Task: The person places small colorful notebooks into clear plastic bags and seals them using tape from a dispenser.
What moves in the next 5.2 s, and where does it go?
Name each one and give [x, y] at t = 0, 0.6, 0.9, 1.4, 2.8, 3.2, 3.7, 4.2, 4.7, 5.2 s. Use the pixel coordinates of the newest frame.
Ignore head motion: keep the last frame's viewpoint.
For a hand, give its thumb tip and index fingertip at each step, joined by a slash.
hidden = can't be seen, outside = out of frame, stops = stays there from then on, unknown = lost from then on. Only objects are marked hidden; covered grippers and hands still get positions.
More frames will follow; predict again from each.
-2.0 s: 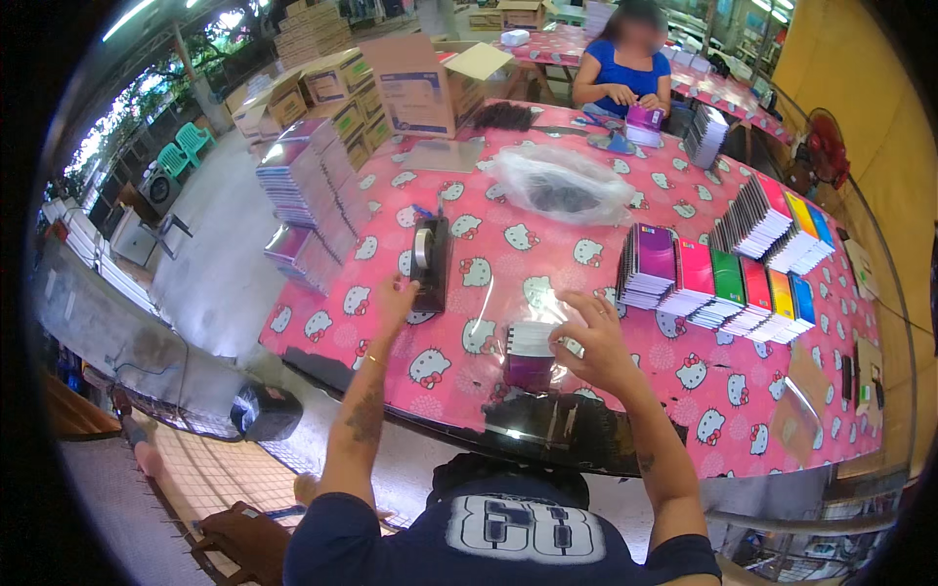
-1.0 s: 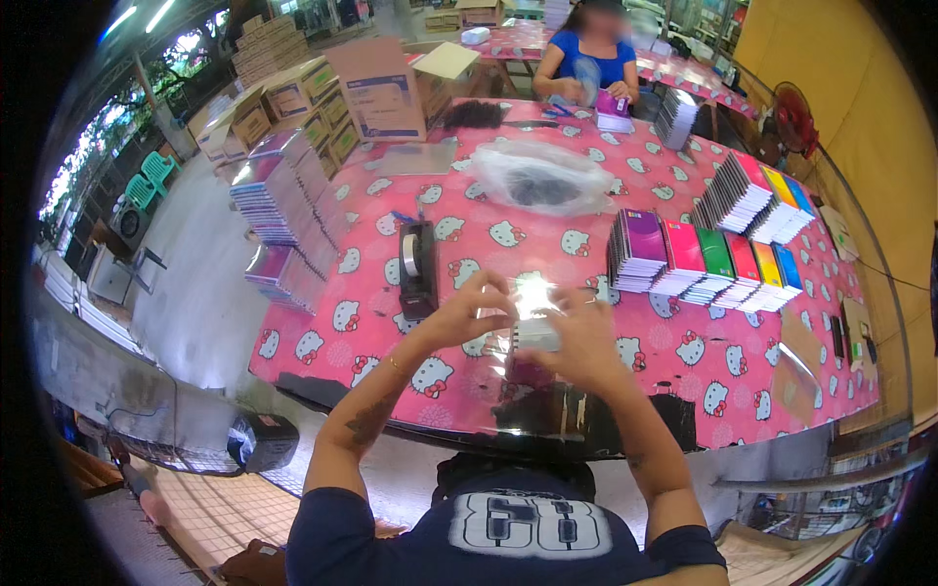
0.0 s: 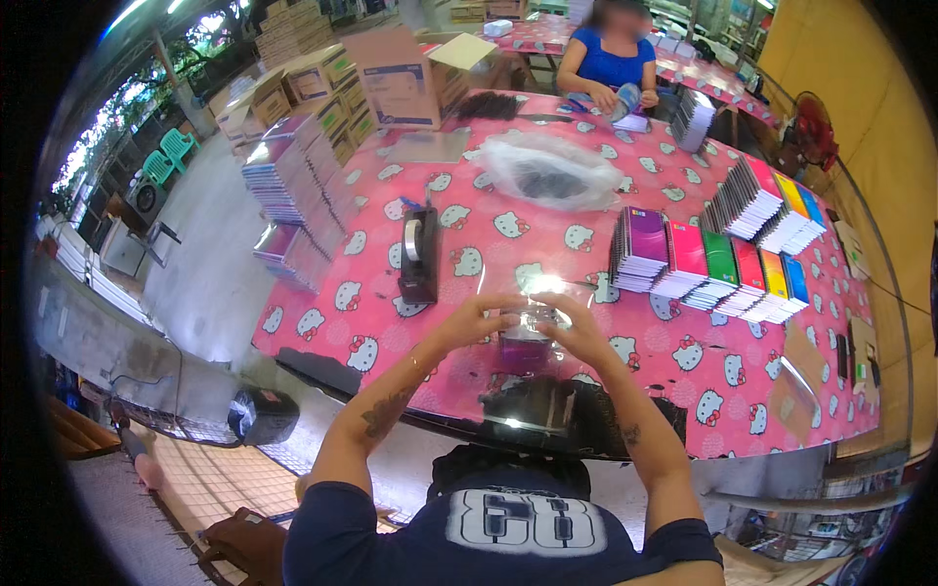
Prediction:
plastic-wrapped notebook bundle with purple cover: [528, 334] [527, 333] [533, 334] [531, 338] [542, 344] [542, 354] [528, 369] [520, 357] [536, 363] [538, 358]
left hand: [522, 324]/[528, 307] [532, 313]/[527, 301] [513, 292]/[508, 289] [411, 294]/[413, 295] [513, 363]/[492, 321] [523, 330]/[520, 308] [420, 275]/[422, 274] [493, 331]/[504, 318] [532, 337]/[542, 333] [546, 323]/[548, 276]
right hand: [539, 331]/[537, 302] [535, 331]/[542, 302] [541, 326]/[556, 299] [539, 323]/[552, 300] [546, 354]/[557, 323] [553, 341]/[557, 319] [515, 352]/[523, 335] [515, 352]/[522, 333] [547, 390]/[562, 352] [540, 381]/[537, 352]

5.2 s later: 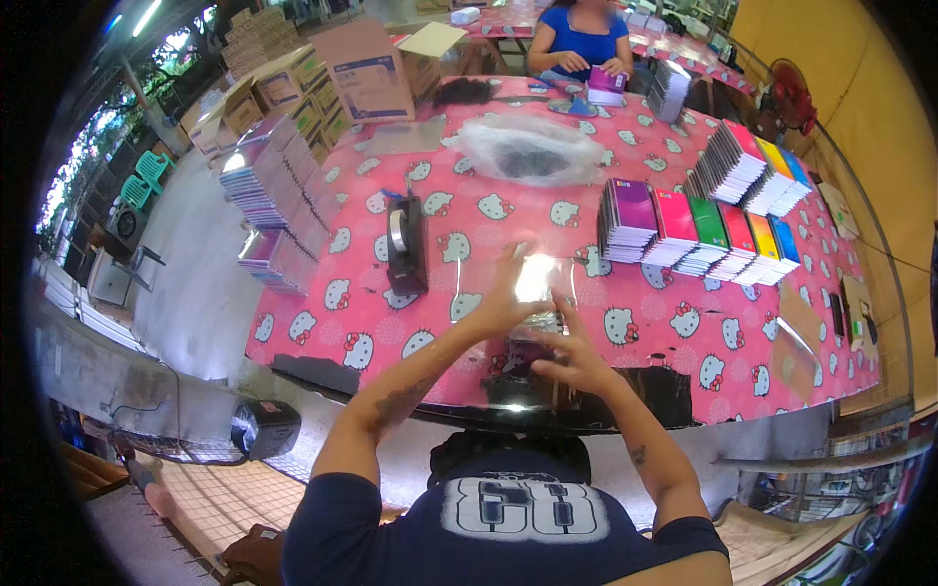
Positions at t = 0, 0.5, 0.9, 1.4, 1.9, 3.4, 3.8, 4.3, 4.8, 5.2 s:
plastic-wrapped notebook bundle with purple cover: [533, 337] [536, 334] [531, 340] [532, 333] [535, 336] [530, 335] [535, 331] [537, 330] [238, 246] [276, 234]
left hand: [537, 300]/[534, 253] [523, 330]/[534, 303] [531, 327]/[532, 310] [522, 299]/[513, 282] [534, 339]/[533, 306] [388, 289]/[390, 288] [526, 317]/[521, 303] [516, 336]/[511, 304] [239, 242]/[241, 262] [310, 245]/[297, 242]
right hand: [538, 361]/[532, 331] [542, 340]/[540, 298] [541, 343]/[541, 310] [543, 327]/[547, 301] [544, 331]/[543, 316] [546, 322]/[550, 309] [542, 321]/[550, 305] [567, 328]/[573, 312] [563, 335]/[566, 321] [610, 332]/[611, 334]

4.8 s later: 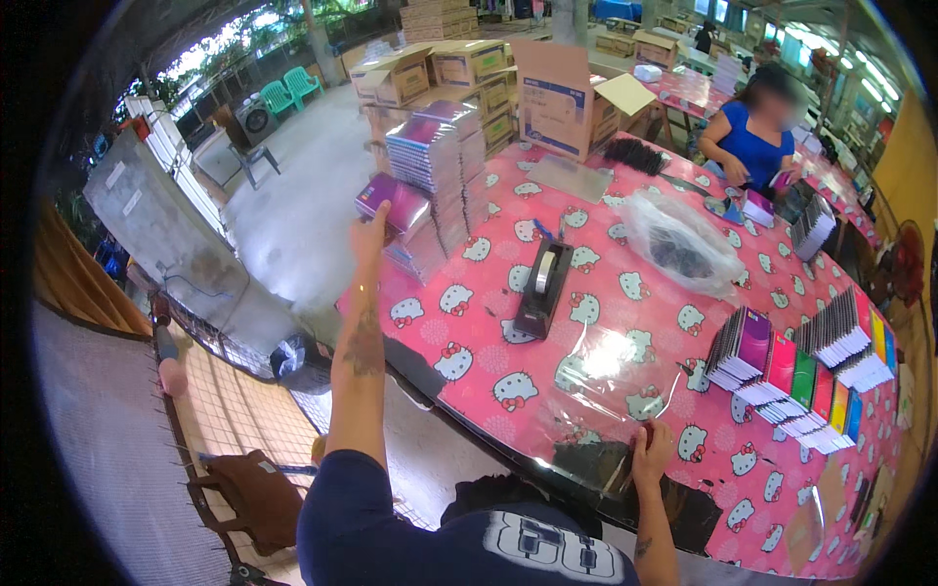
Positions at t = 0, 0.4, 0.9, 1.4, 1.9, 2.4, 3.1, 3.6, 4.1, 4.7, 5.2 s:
plastic-wrapped notebook bundle with purple cover: [393, 207] [423, 214] stops
blue spiral notebook: [853, 415] [853, 415] [853, 415] [766, 512] [766, 512] hidden hidden hidden hidden hidden hidden
yellow spiral notebook: [838, 406] [838, 406] [854, 421] [780, 484] [766, 500] hidden hidden hidden hidden hidden hidden
red spiral notebook: [822, 393] [822, 393] [822, 393] [822, 393] [815, 425] hidden hidden hidden hidden hidden hidden
green spiral notebook: [803, 379] [803, 379] [803, 379] [803, 379] [834, 405] [832, 518] [832, 518] hidden hidden hidden hidden
pink spiral notebook: [780, 363] [780, 363] [780, 363] [780, 363] [780, 363] [780, 363] [749, 494] [751, 496] hidden hidden hidden
red spiral notebook: hidden hidden hidden hidden hidden [825, 398] [825, 398] [834, 404] [762, 501] [764, 500] hidden
blue spiral notebook: hidden hidden hidden [863, 428] [863, 428] [863, 428] [863, 428] [863, 428] [863, 428] [802, 507] [768, 488]
yellow spiral notebook: hidden hidden hidden [851, 420] [851, 420] [851, 420] [851, 420] [851, 420] [851, 420] [871, 454] [804, 515]
left hand: [392, 201]/[382, 219] [462, 240]/[449, 230] [824, 460]/[846, 439] [752, 510]/[770, 498] [785, 412]/[800, 399] [763, 434]/[784, 411] [752, 395]/[768, 377] [812, 428]/[824, 416] [796, 470]/[787, 463] [859, 426]/[862, 419] [778, 501]/[783, 485]
right hand: [645, 431]/[654, 420] [683, 446]/[682, 448] [833, 452]/[851, 435] [761, 519]/[765, 513] [809, 453]/[817, 439] [803, 437]/[814, 419] [759, 494]/[777, 481] [765, 494]/[782, 482] [801, 473]/[819, 458] [809, 501]/[818, 497] [770, 497]/[771, 486]

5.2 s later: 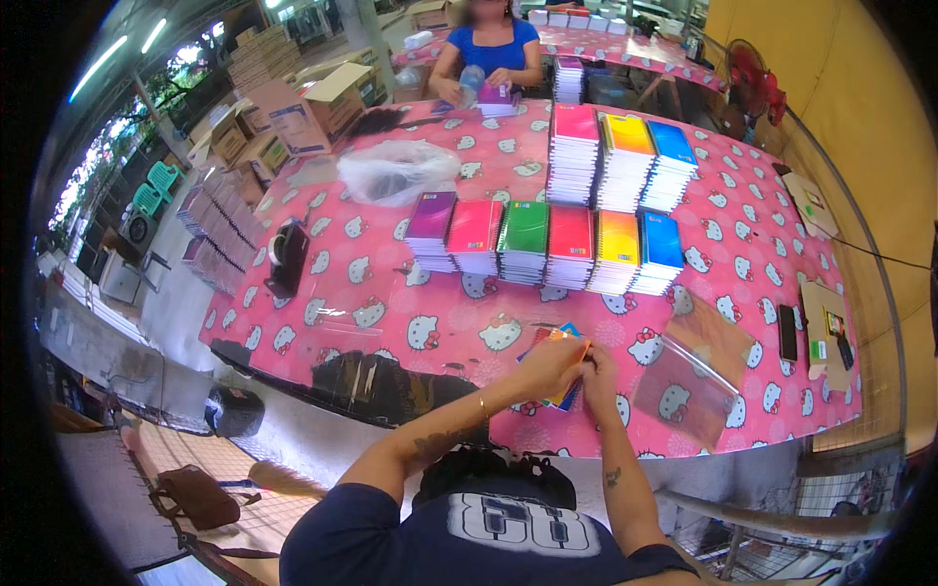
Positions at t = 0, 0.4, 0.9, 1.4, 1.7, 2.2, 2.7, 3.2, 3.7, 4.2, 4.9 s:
purple spiral notebook: [431, 215] [422, 214] [540, 369] [519, 358] [442, 380] hidden hidden hidden hidden hidden hidden
stack of multicolored spiral notebooks: hidden hidden hidden [514, 370] [445, 393] [430, 377] [435, 388] [441, 388] [338, 331] [342, 317] [339, 316]
clear plastic wrapping sheet: [352, 293] [352, 293] [352, 293] [352, 293] [352, 293] [352, 293] [352, 293] [352, 293] [352, 293] [352, 293] [330, 318]
left hand: [578, 362]/[580, 342] [418, 226]/[398, 222] [557, 339]/[571, 331] [487, 365]/[497, 347] [441, 417]/[442, 378] [445, 405]/[440, 348] [433, 412]/[436, 352] [451, 406]/[448, 358] [330, 313]/[337, 332] [330, 298]/[333, 319] [313, 369]/[315, 362]
right hand: [590, 361]/[581, 349] [572, 353]/[588, 337] [595, 359]/[592, 356] [528, 347]/[531, 342] [470, 372]/[477, 365] [424, 399]/[477, 357] [434, 407]/[466, 369] [436, 403]/[464, 367] [364, 331]/[374, 332] [368, 313]/[382, 324] [361, 376]/[362, 371]

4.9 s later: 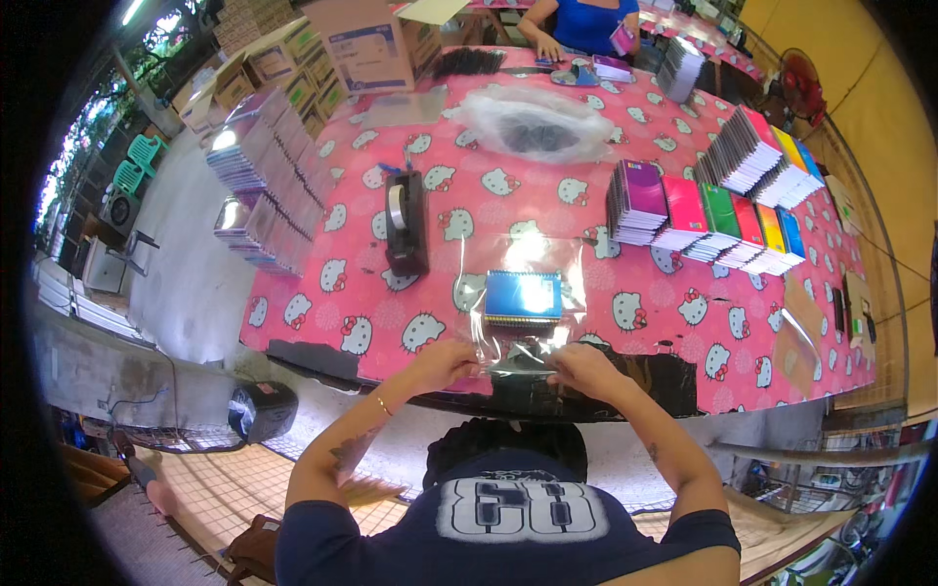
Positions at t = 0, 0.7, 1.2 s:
clear plastic wrapping sheet: [520, 305] [520, 288] [530, 279]
left hand: [477, 371]/[478, 362] [467, 305]/[466, 306] [509, 247]/[504, 245]
right hand: [554, 371]/[552, 364] [559, 343]/[564, 305] [496, 352]/[503, 314]

